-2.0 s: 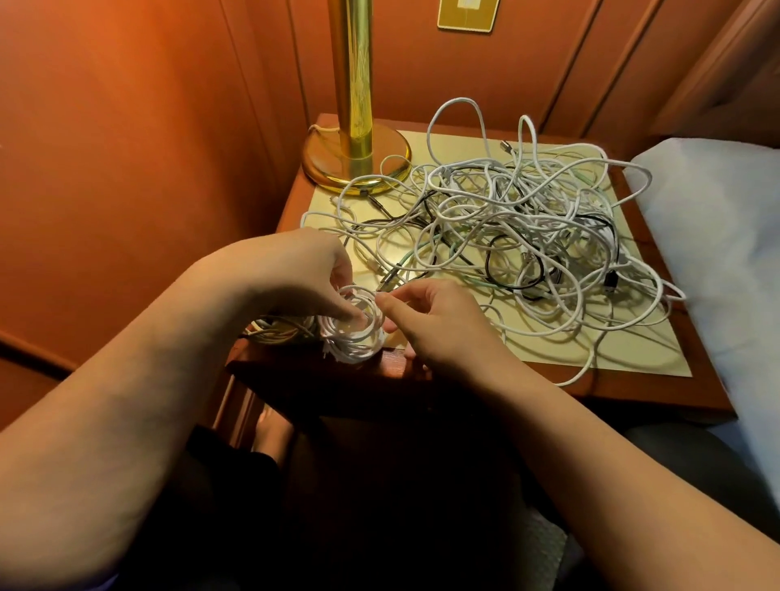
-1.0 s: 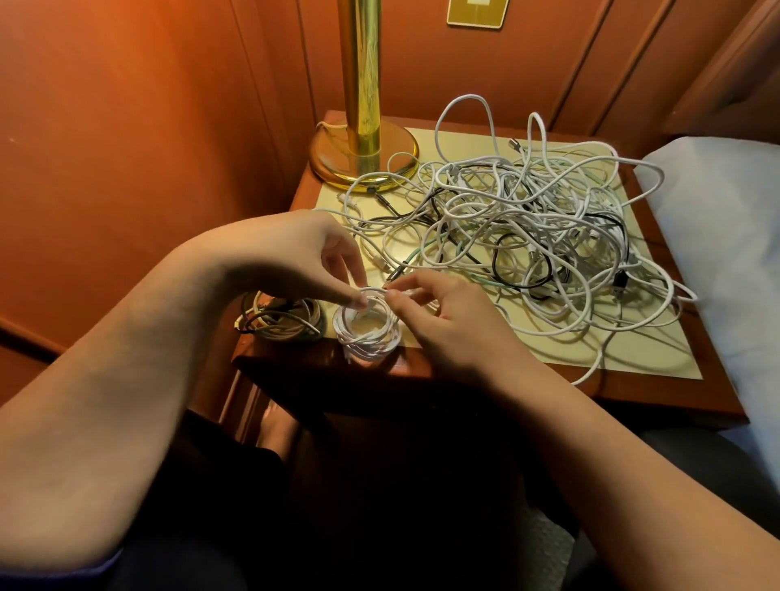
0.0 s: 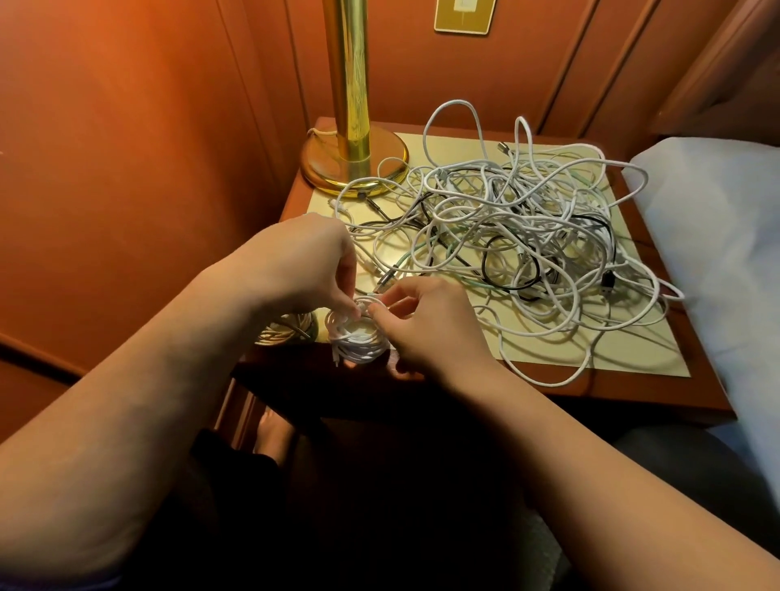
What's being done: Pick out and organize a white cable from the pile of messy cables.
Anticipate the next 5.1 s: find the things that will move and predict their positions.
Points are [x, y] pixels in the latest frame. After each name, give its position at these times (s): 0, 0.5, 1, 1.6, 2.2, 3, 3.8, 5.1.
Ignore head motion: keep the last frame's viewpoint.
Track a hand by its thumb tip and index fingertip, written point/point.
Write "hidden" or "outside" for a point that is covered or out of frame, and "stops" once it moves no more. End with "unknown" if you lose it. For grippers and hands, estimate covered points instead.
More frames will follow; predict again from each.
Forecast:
left hand: [366, 311]/[349, 299] [363, 319]/[353, 292] [347, 310]/[344, 292] [355, 285]/[356, 280] [356, 311]/[357, 298] [352, 314]/[336, 306] [381, 262]/[370, 254] [376, 136]/[393, 159]
right hand: [373, 303]/[380, 308] [366, 301]/[366, 295] [361, 301]/[368, 298] [346, 325]/[366, 307] [343, 352]/[365, 297] [376, 348]/[378, 328] [421, 305]/[424, 289] [512, 216]/[508, 264]

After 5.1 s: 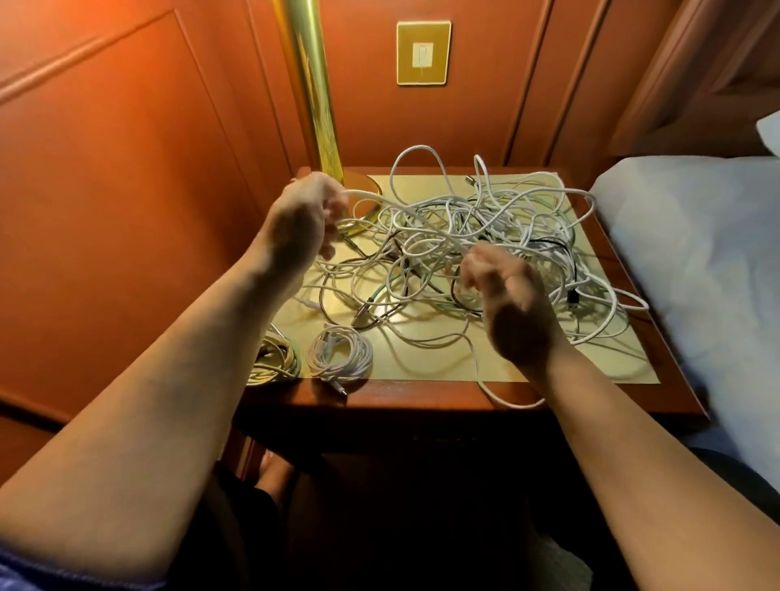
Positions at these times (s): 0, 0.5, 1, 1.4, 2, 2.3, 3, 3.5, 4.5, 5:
thick white charging cable: [396, 210] [407, 229] [437, 229] [456, 218] [319, 178] [355, 265] [419, 238] [461, 261] [473, 276] [470, 251]
left hand: [337, 188]/[354, 207] [400, 186]/[387, 243] [405, 220]/[387, 219] [462, 252]/[450, 264] [391, 169]/[404, 184] [469, 244]/[460, 236] [417, 176]/[426, 180] [497, 263]/[496, 267] [512, 256]/[504, 236] [505, 206]/[496, 209]
right hand: [464, 249]/[469, 291] [442, 271]/[453, 298] [489, 231]/[486, 226] [508, 222]/[482, 226] [451, 276]/[453, 292] [458, 255]/[456, 271] [498, 267]/[499, 272] [505, 275]/[502, 264] [519, 264]/[520, 248] [508, 267]/[511, 271]

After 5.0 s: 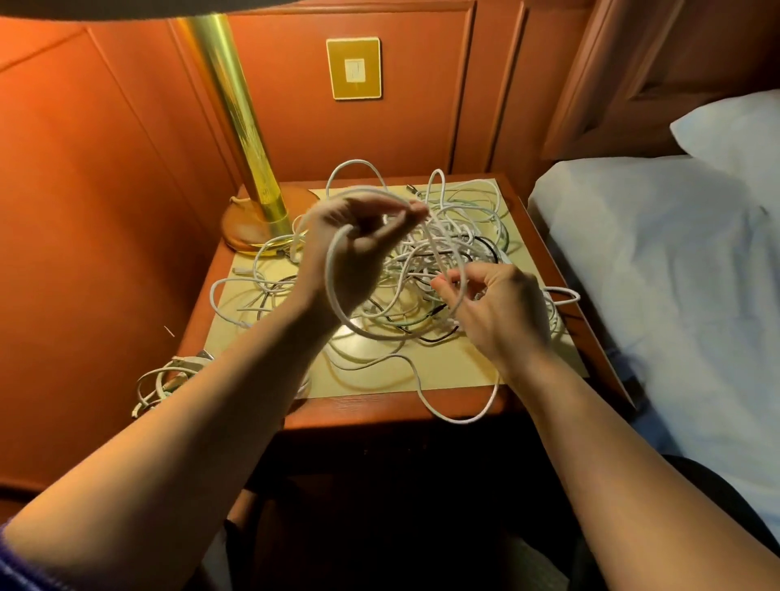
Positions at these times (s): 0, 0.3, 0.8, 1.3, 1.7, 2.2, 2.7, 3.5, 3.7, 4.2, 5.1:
thick white charging cable: [396, 262] [346, 246] [393, 371] [358, 381] [359, 476] [362, 515] [380, 525] [381, 481] [368, 455] [381, 454] [377, 449]
right hand: [437, 275]/[442, 278] [437, 292]/[432, 284] [407, 268]/[403, 306] [383, 303]/[384, 309] [442, 497]/[419, 492] [378, 422]/[356, 495] [373, 465]/[365, 488] [378, 416]/[369, 456] [367, 442]/[380, 490] [388, 438]/[390, 434] [390, 446]/[413, 482]

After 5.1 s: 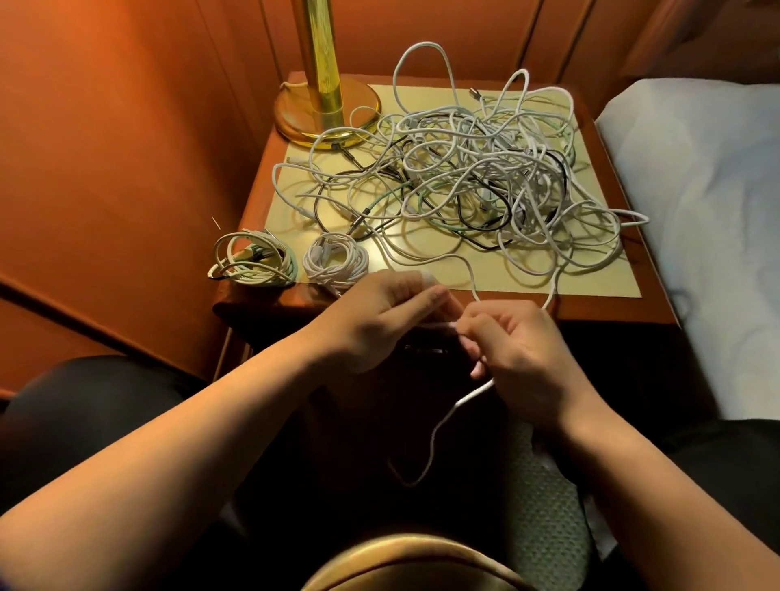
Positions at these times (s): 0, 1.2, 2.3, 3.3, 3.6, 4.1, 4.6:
thick white charging cable: [441, 325] [426, 296] [418, 287] [439, 309] [423, 306] [403, 270] [409, 272]
left hand: [438, 287]/[451, 311] [430, 279]/[453, 271] [426, 260]/[449, 269] [452, 252]/[411, 303] [426, 236]/[387, 306] [394, 218]/[362, 263] [394, 219]/[365, 264]
right hand: [460, 318]/[473, 357] [455, 318]/[470, 362] [438, 323]/[446, 368] [442, 318]/[430, 329] [430, 313]/[427, 325] [461, 331]/[470, 386] [491, 279]/[464, 310]

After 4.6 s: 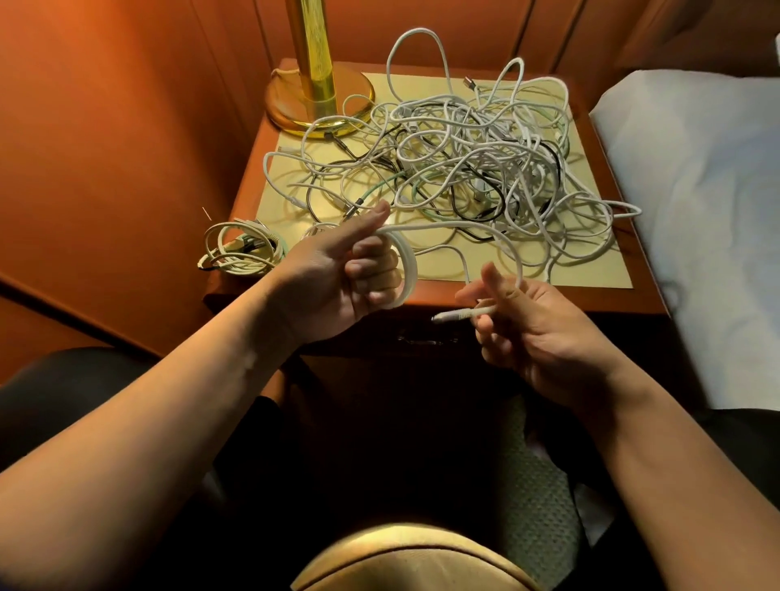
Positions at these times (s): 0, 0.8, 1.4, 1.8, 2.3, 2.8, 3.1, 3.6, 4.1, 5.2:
thick white charging cable: [402, 262] [424, 301] [400, 271] [375, 257] [416, 300] [421, 312] [416, 320] [416, 316] [438, 291] [462, 350]
left hand: [387, 208]/[357, 253] [422, 246]/[389, 289] [398, 215]/[371, 269] [372, 195]/[345, 248] [420, 244]/[388, 292] [430, 252]/[394, 299] [422, 230]/[400, 320] [416, 241]/[421, 290] [412, 247]/[435, 281] [439, 306]/[428, 279]
right hand: [485, 269]/[457, 301] [436, 310]/[413, 303] [443, 436]/[437, 417] [432, 369]/[423, 359] [413, 355]/[411, 380] [441, 308]/[424, 298] [419, 312]/[419, 313] [425, 308]/[427, 320] [468, 251]/[467, 286] [459, 306]/[468, 336]

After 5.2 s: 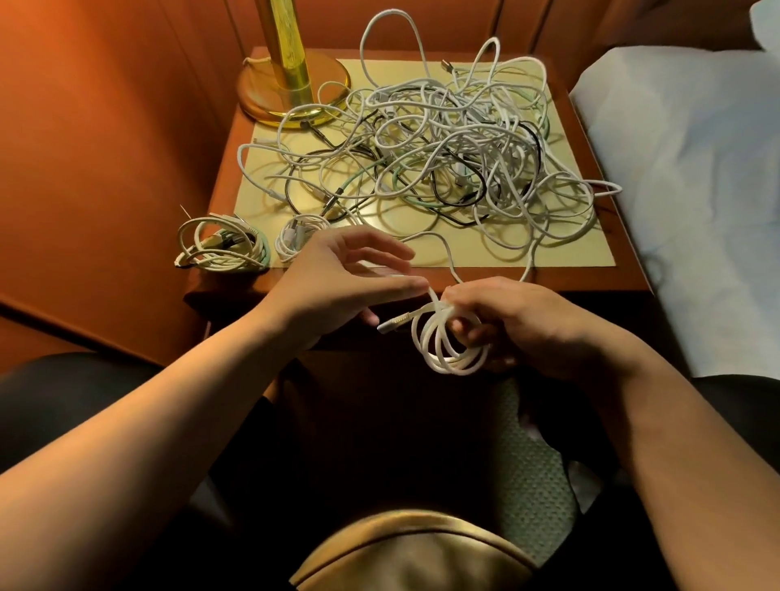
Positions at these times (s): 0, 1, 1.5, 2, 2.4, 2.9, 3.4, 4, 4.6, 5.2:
thick white charging cable: [447, 335] [453, 322] [453, 334] [447, 350] [444, 360] [439, 345] [447, 347] [401, 345] [419, 300] [404, 256]
left hand: [421, 291]/[410, 266] [413, 306]/[437, 298] [400, 326]/[421, 323] [400, 330]/[422, 339] [408, 328]/[421, 324] [428, 311]/[436, 310] [452, 331]/[451, 298] [420, 263]/[420, 253] [409, 294]/[399, 258] [393, 248]/[382, 234]
right hand: [442, 291]/[452, 320] [465, 287]/[456, 288] [465, 303]/[447, 310] [451, 316]/[441, 332] [444, 321]/[438, 345] [447, 315]/[436, 324] [453, 309]/[420, 306] [397, 316]/[404, 324] [437, 273]/[430, 273] [402, 239]/[410, 233]

